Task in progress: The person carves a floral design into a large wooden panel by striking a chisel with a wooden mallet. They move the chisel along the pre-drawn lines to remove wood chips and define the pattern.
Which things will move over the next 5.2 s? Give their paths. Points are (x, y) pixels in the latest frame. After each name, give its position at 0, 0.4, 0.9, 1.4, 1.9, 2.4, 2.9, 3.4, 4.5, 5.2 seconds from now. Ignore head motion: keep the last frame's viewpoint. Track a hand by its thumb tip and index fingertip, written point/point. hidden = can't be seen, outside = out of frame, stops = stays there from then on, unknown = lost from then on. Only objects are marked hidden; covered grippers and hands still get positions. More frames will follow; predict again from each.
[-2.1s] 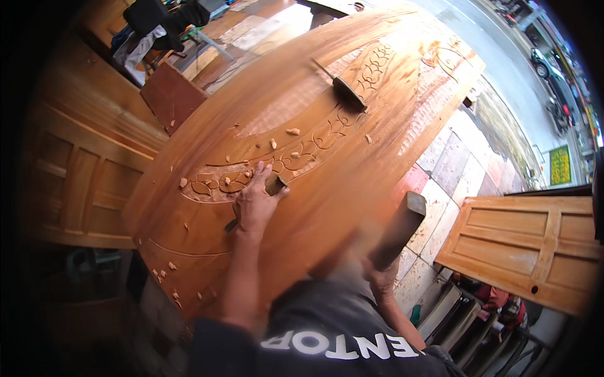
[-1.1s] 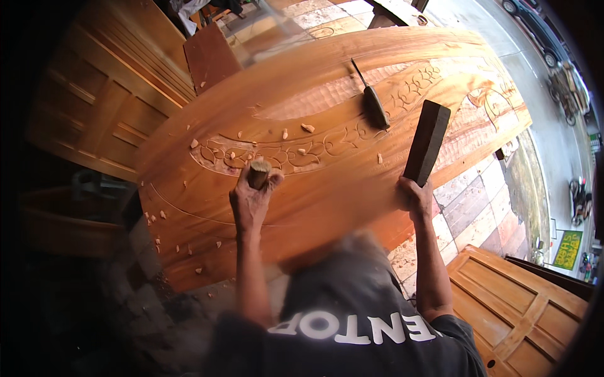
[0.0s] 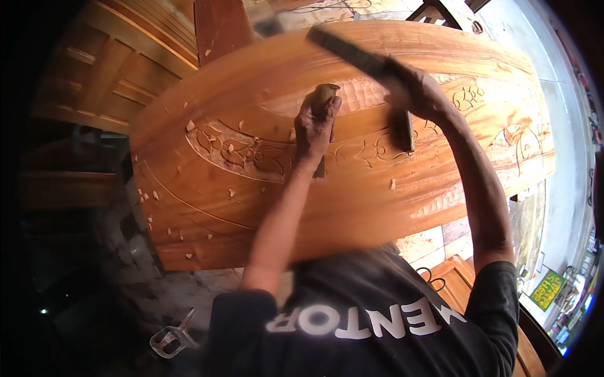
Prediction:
wooden-handled chisel: (322, 127) (319, 129) (303, 129) (311, 128) (295, 131) (307, 127) (248, 155) (247, 177) (260, 157) (301, 133)
dark wooden block mallet: (363, 60) (365, 40) (361, 32) (335, 71) (357, 49) (347, 41) (330, 39) (182, 157) (215, 116) (302, 74)
left hand: (337, 100)/(334, 96) (335, 100)/(330, 103) (313, 100)/(306, 97) (325, 103)/(321, 97) (303, 97)/(303, 97) (321, 101)/(318, 100) (223, 130)/(226, 127) (223, 154)/(229, 156) (246, 134)/(248, 139) (314, 113)/(310, 105)
right hand: (391, 95)/(379, 61) (386, 78)/(380, 42) (363, 67)/(371, 22) (370, 93)/(344, 61) (384, 97)/(378, 46) (371, 82)/(362, 46) (358, 90)/(354, 38) (226, 129)/(181, 128) (243, 95)/(213, 104) (350, 83)/(313, 52)

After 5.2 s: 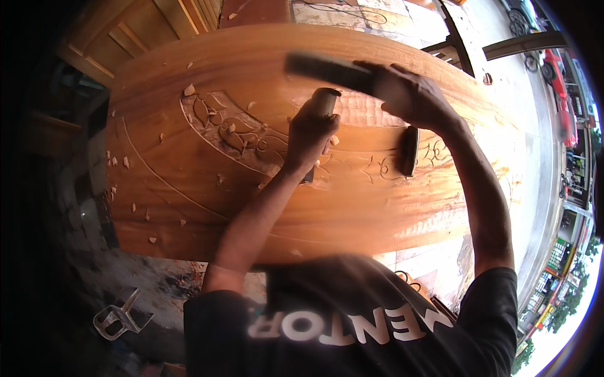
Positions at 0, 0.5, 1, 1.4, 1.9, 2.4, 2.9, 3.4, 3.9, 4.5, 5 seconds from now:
wooden-handled chisel: (316, 132) (324, 133) (315, 134) (284, 135) (260, 159) (305, 125) (311, 120) (306, 120) (318, 123) (308, 129) (296, 123)
dark wooden block mallet: (342, 74) (367, 92) (409, 67) (398, 104) (401, 174) (498, 128) (413, 52) (346, 70) (408, 53) (394, 48) (400, 55)
left hand: (337, 117)/(334, 107) (350, 124)/(347, 114) (337, 111)/(332, 109) (308, 112)/(299, 111) (251, 122)/(262, 113) (324, 82)/(321, 93) (340, 90)/(330, 95) (332, 99)/(329, 93) (346, 102)/(344, 95) (338, 105)/(334, 98) (319, 92)/(313, 92)
right hand: (383, 100)/(364, 58) (395, 130)/(396, 83) (400, 126)/(422, 81) (405, 157)/(417, 111) (379, 206)/(398, 181) (451, 154)/(479, 135) (393, 78)/(408, 46) (386, 103)/(366, 59) (386, 91)/(399, 60) (381, 105)/(390, 66) (382, 94)/(409, 50)

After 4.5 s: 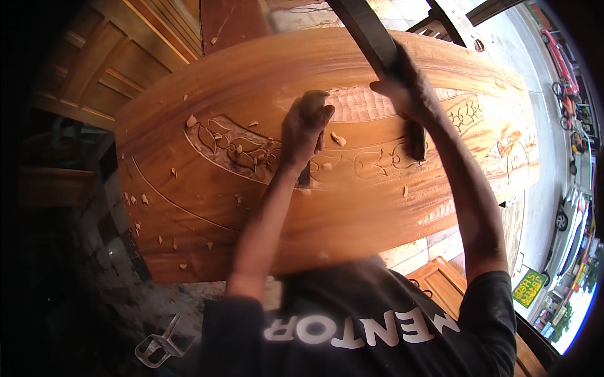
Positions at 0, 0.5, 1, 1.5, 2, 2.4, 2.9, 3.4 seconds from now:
wooden-handled chisel: (309, 137) (295, 134) (297, 138) (306, 142) (310, 132) (313, 133) (319, 130) (317, 139)
dark wooden block mallet: (371, 38) (377, 44) (318, 87) (334, 97) (411, 47) (336, 81) (402, 42) (339, 89)
left hand: (331, 108)/(327, 101) (309, 99)/(304, 100) (320, 112)/(313, 100) (329, 119)/(323, 115) (323, 96)/(319, 102) (335, 103)/(329, 96) (343, 107)/(338, 101) (345, 115)/(337, 108)
right hand: (374, 97)/(372, 56) (370, 87)/(384, 36) (363, 115)/(337, 73) (374, 131)/(354, 87) (392, 73)/(416, 32) (384, 112)/(361, 72) (396, 76)/(405, 39) (380, 123)/(361, 83)

